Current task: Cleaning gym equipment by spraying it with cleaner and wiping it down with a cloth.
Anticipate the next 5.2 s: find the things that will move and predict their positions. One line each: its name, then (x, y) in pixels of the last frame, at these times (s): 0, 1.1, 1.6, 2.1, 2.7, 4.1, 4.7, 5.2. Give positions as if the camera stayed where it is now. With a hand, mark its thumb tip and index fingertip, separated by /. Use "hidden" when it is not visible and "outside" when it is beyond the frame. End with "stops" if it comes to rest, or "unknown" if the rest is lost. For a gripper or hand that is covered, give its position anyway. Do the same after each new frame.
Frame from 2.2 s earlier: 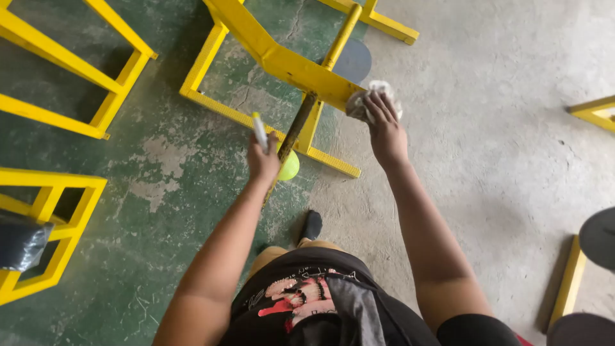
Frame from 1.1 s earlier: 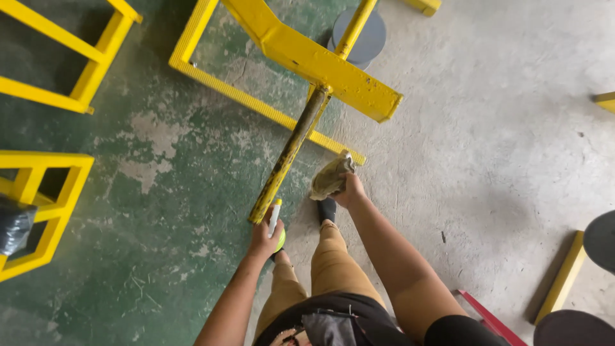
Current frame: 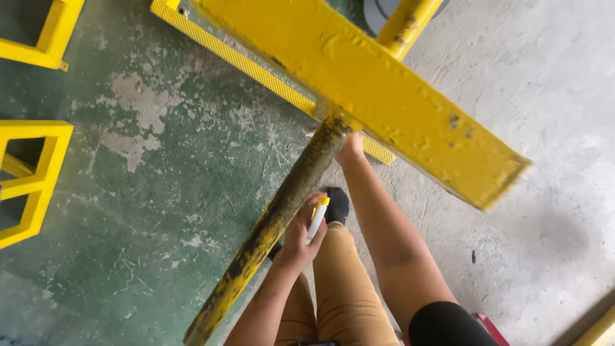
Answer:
green spray bottle with white trigger head: (316, 221) outside outside outside outside outside outside outside
dirty grey-white cleaning cloth: hidden (590, 257) (317, 37) (395, 98) (255, 314) outside outside outside
left hand: (322, 218)/(321, 195) outside/(368, 343) outside/(340, 317) (302, 327)/(303, 293) outside outside outside outside
right hand: (348, 112)/(334, 108) (582, 309)/(585, 243) (322, 116)/(264, 51) (405, 164)/(369, 118) (264, 326)/(254, 294) outside outside outside

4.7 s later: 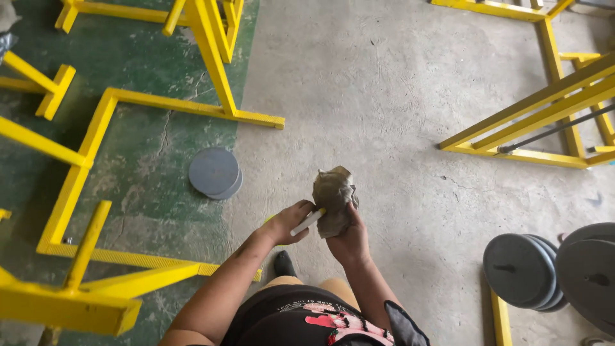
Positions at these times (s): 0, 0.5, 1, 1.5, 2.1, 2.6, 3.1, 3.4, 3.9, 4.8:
green spray bottle with white trigger head: (304, 225) (310, 165) (297, 135) (209, 33) (196, 22) (196, 25) (193, 12) (193, 15) (194, 12) (193, 21)
dirty grey-white cleaning cloth: (333, 199) (338, 126) (306, 97) outside outside outside outside outside outside outside
left hand: (307, 229)/(316, 212) (320, 164)/(323, 142) (303, 127)/(296, 112) (213, 31)/(206, 15) (200, 9)/outside (200, 24)/(186, 11) (199, 11)/(190, 0) stops
right hand: (350, 203)/(335, 191) (356, 128)/(339, 121) (322, 88)/(302, 92) outside outside outside outside outside outside outside

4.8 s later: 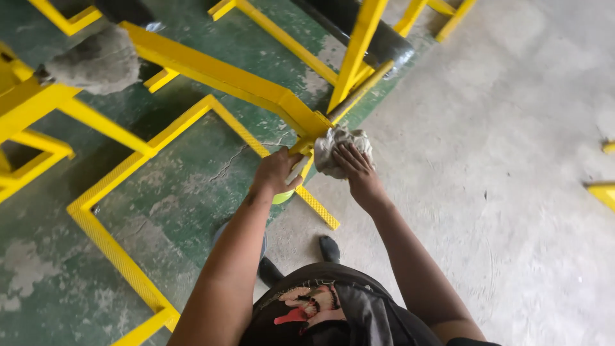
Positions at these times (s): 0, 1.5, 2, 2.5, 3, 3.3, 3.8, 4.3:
dirty grey-white cleaning cloth: (342, 152) (337, 139) (334, 132) (345, 159) (347, 169) (348, 165) (346, 124) (335, 150)
right hand: (352, 172)/(335, 152) (318, 141)/(315, 153) (320, 141)/(335, 138) (329, 176)/(327, 155) (340, 191)/(328, 174) (334, 184)/(325, 161) (350, 142)/(351, 123) (341, 176)/(326, 155)

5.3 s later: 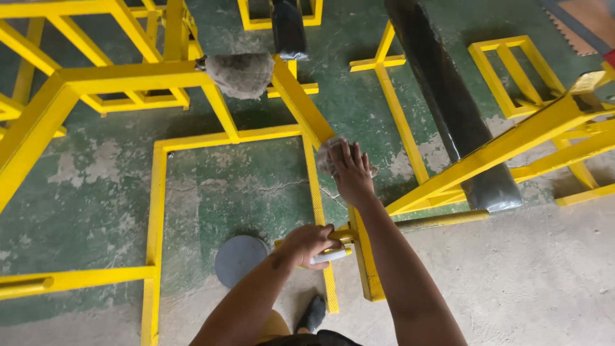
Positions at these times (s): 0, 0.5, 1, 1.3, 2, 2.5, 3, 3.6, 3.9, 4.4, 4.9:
green spray bottle with white trigger head: (327, 257) (328, 257) (325, 257) (325, 256) (325, 258) (325, 261) (328, 261) (329, 261) (318, 283) outside outside
dirty grey-white cleaning cloth: (336, 157) (371, 210) (431, 202) (420, 223) (411, 227) (376, 246) (367, 212) (368, 218) (359, 233) (221, 307) outside
left hand: (325, 266)/(337, 246) (325, 266)/(339, 249) (324, 265)/(338, 246) (324, 264)/(337, 245) (326, 265)/(338, 247) (326, 265)/(338, 250) (325, 267)/(339, 249) (327, 267)/(340, 248) (320, 288)/(325, 266) outside/(195, 321) outside
right hand: (337, 173)/(331, 147) (392, 226)/(374, 205) (444, 220)/(429, 204) (433, 229)/(406, 219) (418, 255)/(398, 239) (380, 276)/(368, 256) (369, 230)/(353, 211) (355, 244)/(344, 228) (347, 248)/(339, 232) (233, 310)/(230, 302) outside

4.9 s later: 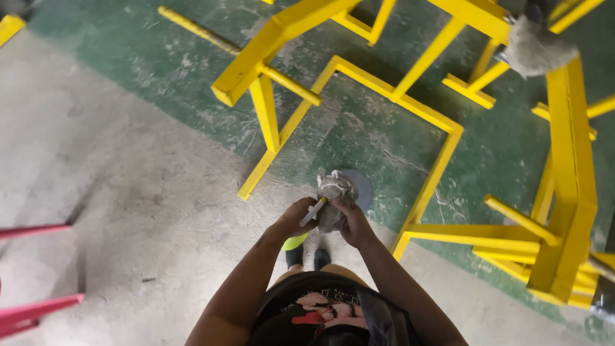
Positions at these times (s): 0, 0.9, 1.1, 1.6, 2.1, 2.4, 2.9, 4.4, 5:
green spray bottle with white trigger head: (303, 226) (242, 244) (210, 226) (128, 223) (39, 223) (16, 174) (22, 93) outside outside
dirty grey-white cleaning cloth: (335, 199) (256, 202) (220, 185) (141, 178) (41, 174) (6, 128) (16, 44) outside outside
left hand: (314, 224)/(319, 204) (250, 235)/(244, 220) (218, 216)/(215, 202) (136, 213)/(135, 200) (50, 214)/(39, 194) (25, 167)/(13, 148) (31, 89)/(25, 74) outside outside
right hand: (338, 199)/(329, 194) (264, 200)/(249, 198) (228, 185)/(216, 182) (148, 173)/(140, 171) (51, 168)/(42, 175) (16, 121)/(4, 130) (18, 33)/(16, 42) outside outside

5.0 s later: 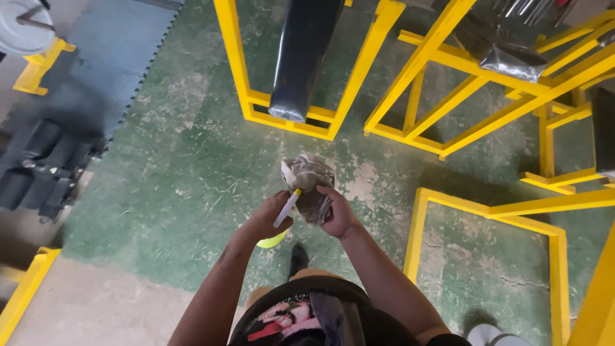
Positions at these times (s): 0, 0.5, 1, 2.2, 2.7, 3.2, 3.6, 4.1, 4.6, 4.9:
green spray bottle with white trigger head: (280, 221) (318, 160) (340, 60) (368, 15) (379, 25) (380, 22) (380, 23) (377, 22) (380, 18) (377, 15)
dirty grey-white cleaning cloth: (309, 185) (364, 152) (426, 3) outside (392, 15) (396, 28) (421, 36) (395, 21) (400, 35) (396, 44)
left hand: (289, 221)/(292, 203) (328, 162)/(337, 139) (347, 57)/(358, 41) (372, 17)/outside (384, 30)/outside (391, 20)/outside (387, 20)/outside (382, 20)/outside (384, 20)/outside (382, 15)/outside
right hand: (320, 186)/(307, 182) (377, 153)/(364, 146) (417, 19)/(418, 12) (382, 5)/(391, 15) (398, 10)/(386, 24) (411, 23)/(398, 26) (438, 30)/(431, 28) (406, 19)/(398, 19) (399, 38)/(399, 39) (392, 46)/(391, 47)

